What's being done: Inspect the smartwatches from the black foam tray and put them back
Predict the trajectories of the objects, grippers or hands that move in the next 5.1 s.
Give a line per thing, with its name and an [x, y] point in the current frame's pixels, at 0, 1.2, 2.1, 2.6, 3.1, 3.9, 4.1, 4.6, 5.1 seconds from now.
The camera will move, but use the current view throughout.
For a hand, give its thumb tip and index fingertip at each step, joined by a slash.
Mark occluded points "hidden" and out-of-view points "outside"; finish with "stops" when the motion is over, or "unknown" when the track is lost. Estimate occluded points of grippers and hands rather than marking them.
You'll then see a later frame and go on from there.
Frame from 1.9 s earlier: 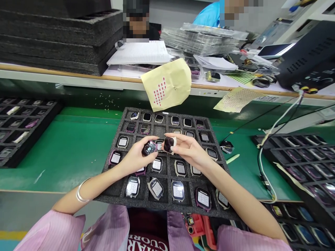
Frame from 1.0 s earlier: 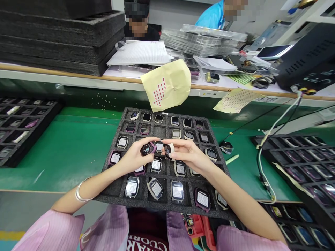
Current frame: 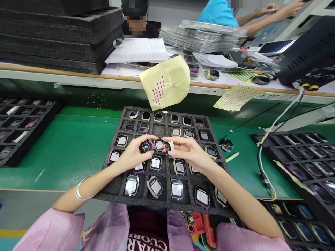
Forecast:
purple smartwatch: [146, 146] [152, 144] [153, 146] [152, 145] [154, 148] [143, 137] [140, 138] [138, 139] [138, 141]
silver smartwatch: [169, 148] [171, 143] [172, 146] [169, 143] [159, 127] [157, 127] stops
purple smartwatch: [144, 128] [144, 128] [144, 128] [144, 128] [144, 128] [163, 129] [160, 134] [158, 141] [158, 141]
left hand: [153, 152]/[158, 140] [151, 149]/[157, 135] [157, 147]/[160, 138] [157, 146]/[158, 137] [159, 159]/[160, 139] [149, 140]/[150, 127] [147, 141]/[147, 129] [145, 142]/[145, 130] [142, 146]/[142, 139]
right hand: [169, 154]/[162, 140] [173, 144]/[167, 131] [174, 139]/[167, 133] [168, 150]/[165, 131] [155, 130]/[153, 123] [158, 126]/[158, 121] [161, 134]/[158, 125] [160, 143]/[152, 131] [158, 143]/[152, 133]

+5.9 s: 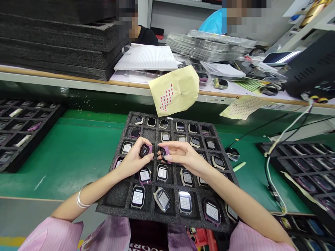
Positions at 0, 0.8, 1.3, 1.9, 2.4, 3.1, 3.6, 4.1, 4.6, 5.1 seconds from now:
purple smartwatch: [146, 150] [144, 149] [148, 148] [148, 148] [149, 149] [148, 148] [148, 152] [139, 146] [142, 148] [142, 148]
purple smartwatch: [164, 153] [164, 153] [167, 149] [169, 148] [171, 149] [168, 145] [148, 131] [147, 133] stops
purple smartwatch: [135, 132] [135, 132] [135, 132] [135, 132] [135, 132] [135, 132] [135, 132] [139, 129] [158, 143] [158, 145]
left hand: [152, 154]/[150, 147] [152, 152]/[149, 145] [151, 147]/[153, 140] [148, 153]/[152, 137] [152, 150]/[154, 138] [155, 153]/[153, 137] [156, 159]/[156, 141] [149, 151]/[145, 134] [150, 154]/[147, 138] [150, 154]/[146, 138]
right hand: [166, 158]/[160, 146] [165, 159]/[159, 147] [170, 146]/[162, 138] [170, 148]/[165, 135] [175, 140]/[165, 137] [167, 153]/[163, 133] [142, 135]/[141, 127] [132, 130]/[135, 129] [157, 144]/[155, 133] [160, 148]/[152, 135]

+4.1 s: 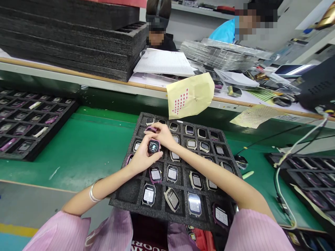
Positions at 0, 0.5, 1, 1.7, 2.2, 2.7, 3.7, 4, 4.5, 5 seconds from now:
purple smartwatch: [151, 130] [171, 145] [174, 147] [172, 150] [172, 151] [171, 150] [172, 149] [174, 148] [175, 149] [172, 149]
left hand: [163, 152]/[159, 136] [163, 155]/[160, 139] [163, 155]/[160, 140] [158, 155]/[156, 148] [159, 155]/[157, 149] [158, 153]/[155, 146] [157, 145]/[161, 139] [155, 148]/[161, 139] [159, 150]/[163, 141] [159, 147]/[163, 141]
right hand: [145, 131]/[147, 130] [171, 146]/[167, 136] [176, 150]/[167, 137] [174, 152]/[165, 139] [172, 155]/[164, 143] [172, 155]/[164, 142] [175, 149]/[168, 138] [175, 150]/[169, 136] stops

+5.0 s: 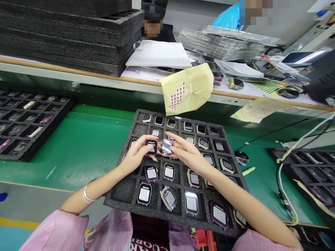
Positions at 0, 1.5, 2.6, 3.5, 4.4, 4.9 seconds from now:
purple smartwatch: [151, 146] [144, 130] stops
purple smartwatch: [167, 146] [178, 142] [178, 146] [181, 149] [180, 150] [180, 145]
silver smartwatch: [147, 118] [149, 117] [159, 141] [161, 142] [159, 142] [159, 139]
left hand: [153, 145]/[158, 138] [154, 119]/[150, 122] [162, 145]/[164, 133] [164, 146]/[166, 134] [163, 147]/[166, 135] [164, 139]/[163, 132]
right hand: [170, 147]/[165, 131] [180, 142]/[173, 131] [179, 147]/[172, 136] [180, 150]/[173, 137] [180, 152]/[172, 139] [182, 143]/[173, 133]

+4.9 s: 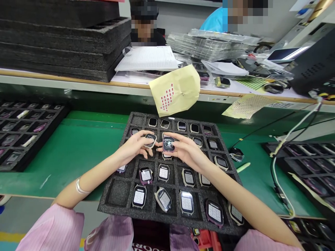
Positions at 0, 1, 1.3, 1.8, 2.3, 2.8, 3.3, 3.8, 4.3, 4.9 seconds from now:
purple smartwatch: [169, 144] [169, 145] [149, 148] [149, 150] hidden hidden hidden hidden hidden hidden
silver smartwatch: [150, 140] [148, 137] [140, 128] [143, 133] [148, 140] [148, 145] [149, 147] stops
silver smartwatch: [152, 122] [152, 122] [152, 122] [153, 122] [170, 138] [170, 147] [170, 149] [169, 151] stops
left hand: [155, 140]/[155, 133] [152, 142]/[152, 129] [144, 132]/[143, 119] [146, 136]/[148, 125] [158, 146]/[155, 133] [158, 149]/[156, 137] [156, 150]/[157, 140] [155, 150]/[157, 140] [155, 152]/[159, 142] [155, 151]/[158, 143]
right hand: [172, 142]/[164, 133] [167, 154]/[165, 133] [148, 158]/[145, 142] [150, 121]/[151, 120] [165, 134]/[164, 134] [172, 151]/[164, 136] [172, 152]/[164, 138] [171, 153]/[162, 140] stops

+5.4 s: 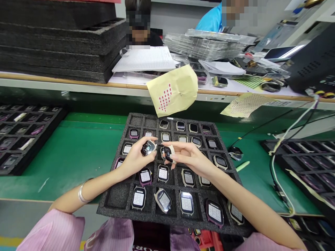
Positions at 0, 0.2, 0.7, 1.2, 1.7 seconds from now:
right hand: [171, 155]/[161, 143] [170, 154]/[161, 143] [171, 149]/[165, 136] [170, 153]/[164, 137] [172, 146]/[165, 140]

